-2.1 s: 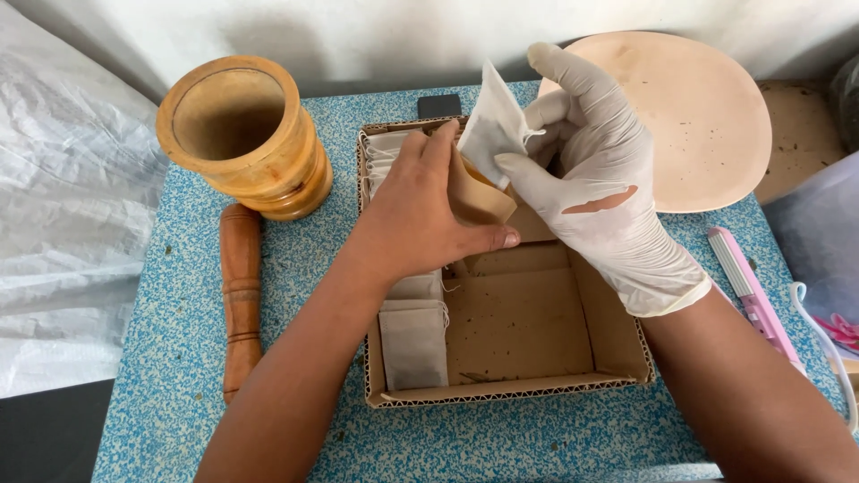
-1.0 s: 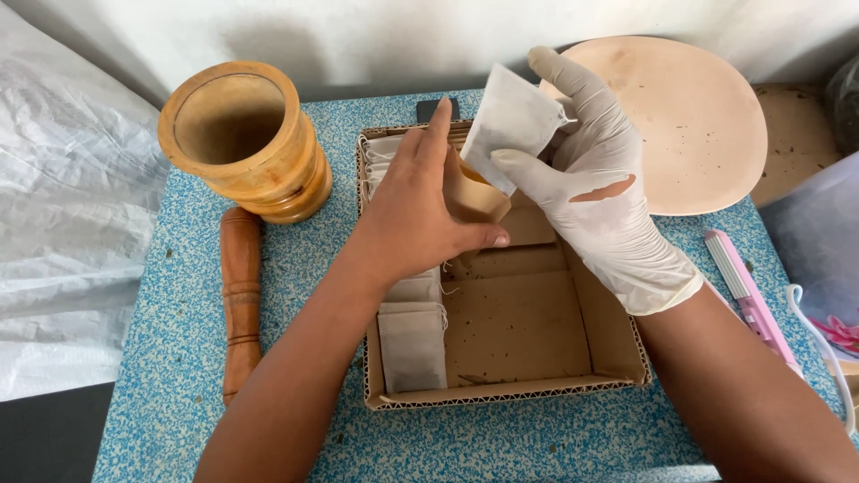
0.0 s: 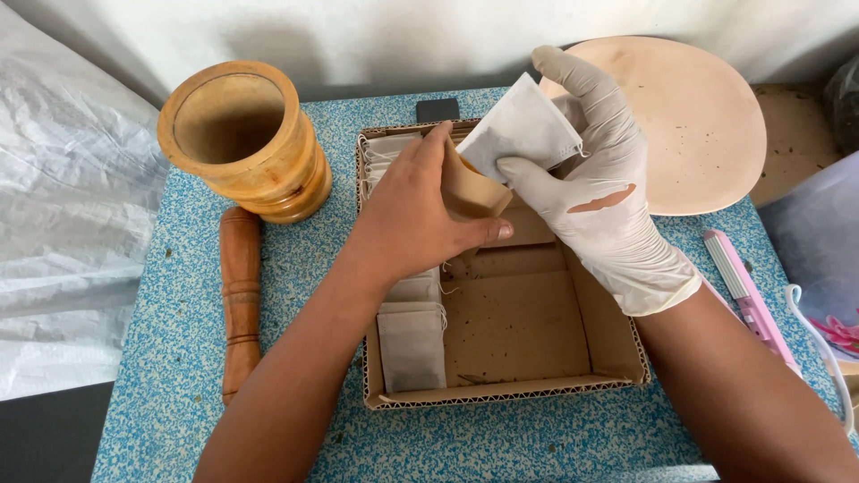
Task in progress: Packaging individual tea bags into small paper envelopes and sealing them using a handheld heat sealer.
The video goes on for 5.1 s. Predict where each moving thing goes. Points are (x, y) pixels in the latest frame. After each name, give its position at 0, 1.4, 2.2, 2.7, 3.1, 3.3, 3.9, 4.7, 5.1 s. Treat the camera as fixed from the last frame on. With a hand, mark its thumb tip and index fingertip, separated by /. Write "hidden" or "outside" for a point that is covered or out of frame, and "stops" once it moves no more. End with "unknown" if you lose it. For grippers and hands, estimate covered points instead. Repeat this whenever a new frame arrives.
white tea bag: (519, 131) (500, 140) (489, 138) (485, 138) (480, 142) (479, 144) (476, 145) (470, 148) hidden
left hand: (513, 233)/(448, 123) (458, 161)/(468, 148) (444, 148)/(448, 158) stops
right hand: (514, 161)/(544, 59) (491, 154)/(518, 84) (516, 132)/(530, 78) (516, 131)/(526, 80) (518, 137)/(522, 84) (518, 140)/(523, 84) (514, 142)/(511, 97) (497, 157)/(504, 100) (490, 167)/(496, 103)

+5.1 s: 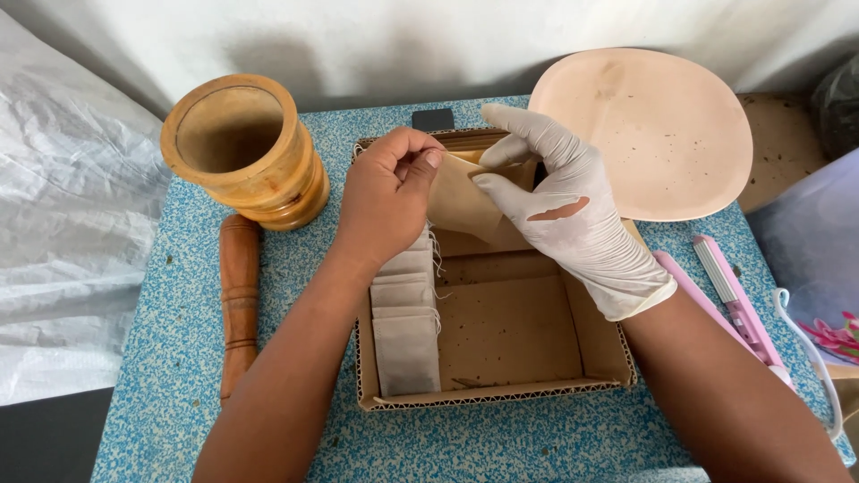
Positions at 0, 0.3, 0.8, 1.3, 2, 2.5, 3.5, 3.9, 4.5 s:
left hand: (433, 156)/(442, 165) (432, 157)/(441, 165) (431, 157)/(440, 166) (430, 158)/(441, 165) (430, 157)/(441, 162) (443, 159)/(443, 160) (447, 162)/(444, 164) (447, 162)/(444, 162) (463, 179)/(464, 154)
right hand: (482, 175)/(486, 114) (483, 173)/(487, 114) (482, 180)/(479, 120) (481, 180)/(478, 122) (484, 177)/(477, 122) (489, 173)/(474, 128) stops

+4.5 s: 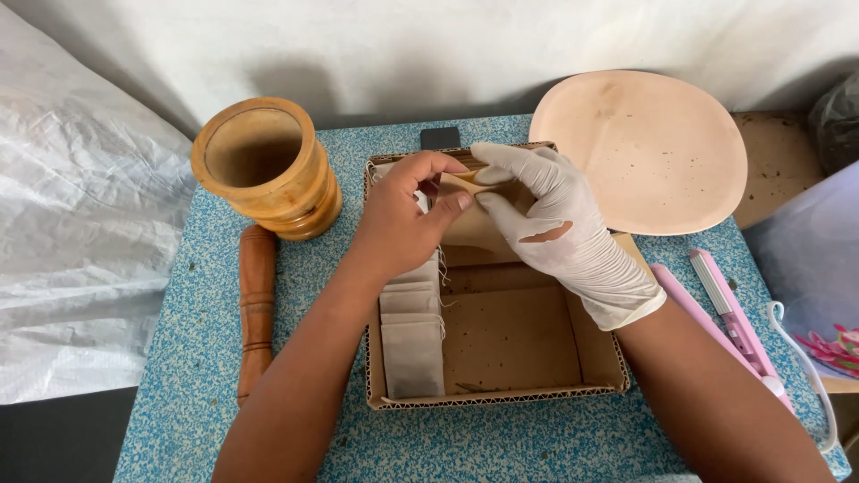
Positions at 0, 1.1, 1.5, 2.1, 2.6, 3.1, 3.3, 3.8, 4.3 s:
brown paper envelope: (472, 217) (473, 197) (473, 199) (474, 201) (477, 212) (471, 207) (470, 206) (472, 205) (472, 196)
left hand: (468, 195)/(468, 172) (438, 174)/(448, 171) (436, 172)/(445, 163) (438, 177)/(449, 173) (447, 180)/(458, 178) (441, 177)/(452, 176) (445, 179)/(456, 179) (441, 178)/(452, 177) (432, 175)/(442, 164)
right hand: (482, 188)/(476, 150) (497, 186)/(502, 131) (513, 180)/(509, 141) (523, 161)/(515, 132) (500, 173)/(494, 139) (489, 197)/(475, 158) (484, 212)/(469, 158) (495, 189)/(489, 139) (501, 191)/(500, 139)

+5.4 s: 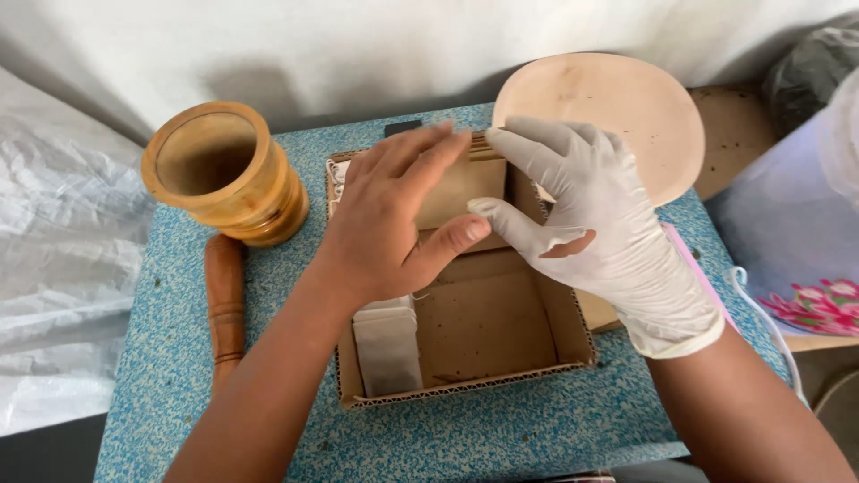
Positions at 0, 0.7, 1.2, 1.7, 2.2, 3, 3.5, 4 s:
brown paper envelope: (460, 192) (460, 192) (460, 192) (460, 192) (460, 192) (425, 197) (425, 203) (428, 208)
pink handheld heat sealer: (695, 271) (724, 290) (725, 289) (671, 202) (486, 119) (458, 151) (461, 147) (453, 168)
left hand: (479, 222)/(467, 135) (711, 331)/(672, 295) (693, 282)/(700, 281) (613, 213)/(648, 195) (422, 172)/(396, 113) (401, 175)/(408, 173) (387, 178)/(373, 152) (397, 179)/(374, 149)
right hand: (486, 202)/(490, 139) (699, 316)/(716, 274) (709, 319)/(721, 281) (656, 238)/(673, 195) (470, 153)/(491, 88) (458, 175)/(463, 112) (459, 166)/(465, 109) (452, 178)/(451, 147)

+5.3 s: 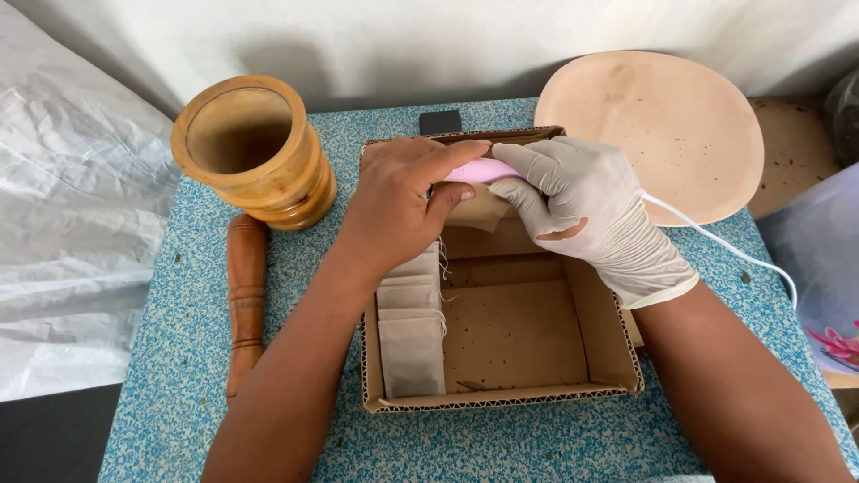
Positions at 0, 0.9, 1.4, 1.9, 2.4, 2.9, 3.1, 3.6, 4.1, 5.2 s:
left hand: (464, 190)/(480, 150) (469, 193)/(473, 153) (468, 193)/(472, 156) (468, 194)/(470, 158) (468, 195)/(469, 159) (467, 193)/(471, 158) (469, 193)/(473, 156) (468, 170)/(469, 163) (466, 167)/(456, 187) (478, 188)/(464, 166)
right hand: (509, 166)/(496, 162) (502, 172)/(521, 179) (503, 172)/(520, 177) (505, 177)/(520, 180) (504, 181)/(519, 181) (508, 184)/(521, 184) (508, 185)/(521, 183) (508, 187)/(520, 183) (509, 188)/(518, 182) (506, 187)/(514, 177)

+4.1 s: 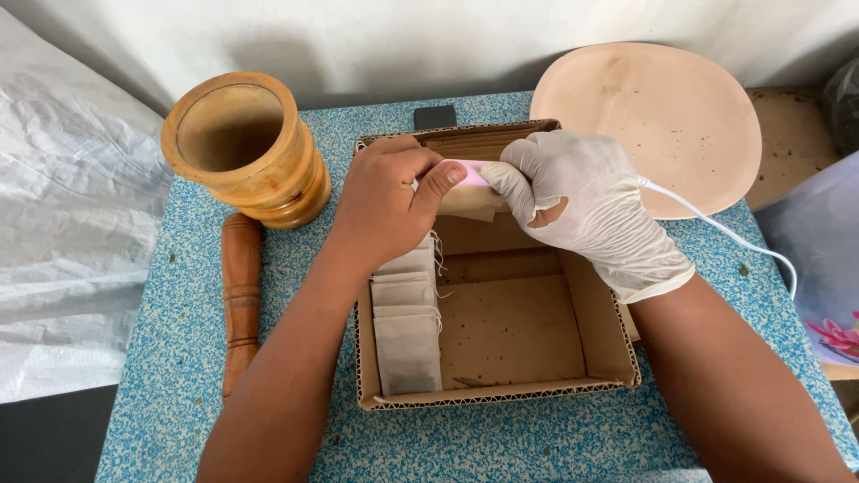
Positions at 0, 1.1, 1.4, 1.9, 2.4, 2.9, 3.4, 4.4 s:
brown paper envelope: (474, 201) (479, 202) (479, 206) (477, 212) (478, 215) (476, 215) (476, 220) (483, 225)
pink handheld heat sealer: (489, 174) (494, 167) (494, 168) (497, 159) (494, 170) (494, 167) (492, 173) (501, 180)
left hand: (459, 164)/(449, 184) (472, 185)/(458, 163) (466, 180)/(445, 186) (473, 184)/(433, 205) (476, 188)/(430, 205) (472, 189)/(427, 205) (478, 190)/(449, 179) (473, 214)/(475, 142)
right hand: (503, 184)/(513, 178) (500, 183)/(509, 173) (501, 184)/(510, 173) (501, 187)/(508, 173) (504, 175)/(516, 184) (501, 172)/(521, 187) (504, 168)/(529, 188) (497, 166)/(537, 193)

